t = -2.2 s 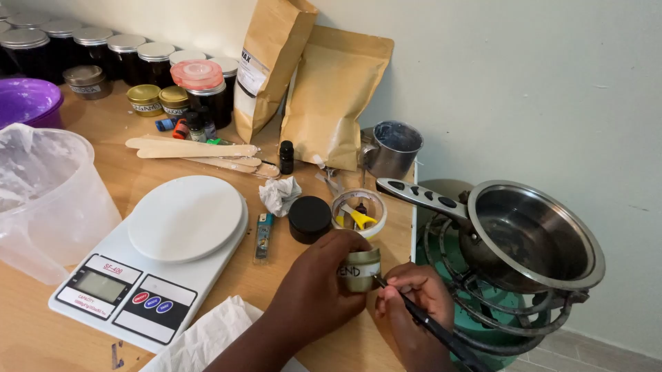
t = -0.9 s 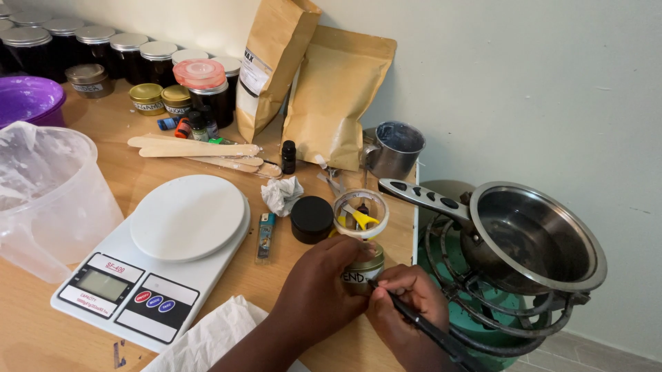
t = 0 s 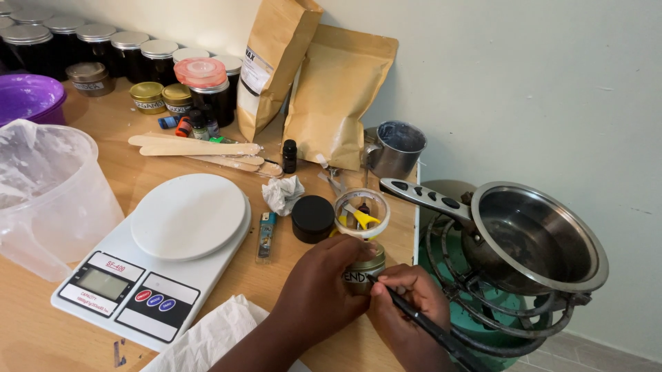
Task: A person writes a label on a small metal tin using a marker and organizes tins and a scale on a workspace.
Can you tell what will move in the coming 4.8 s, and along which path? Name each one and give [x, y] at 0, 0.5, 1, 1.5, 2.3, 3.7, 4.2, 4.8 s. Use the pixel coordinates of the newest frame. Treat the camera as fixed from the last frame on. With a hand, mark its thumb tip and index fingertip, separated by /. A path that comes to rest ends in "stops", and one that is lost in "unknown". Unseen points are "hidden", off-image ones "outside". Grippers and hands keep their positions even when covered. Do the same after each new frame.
black marker pen: [424, 323] [426, 328] [430, 326] [450, 332] [471, 308] [461, 308] stops
right hand: [375, 286]/[382, 285] [374, 290]/[386, 294] [378, 285]/[383, 285] [391, 285]/[394, 291] [415, 282]/[401, 288] [395, 279]/[393, 286] stops

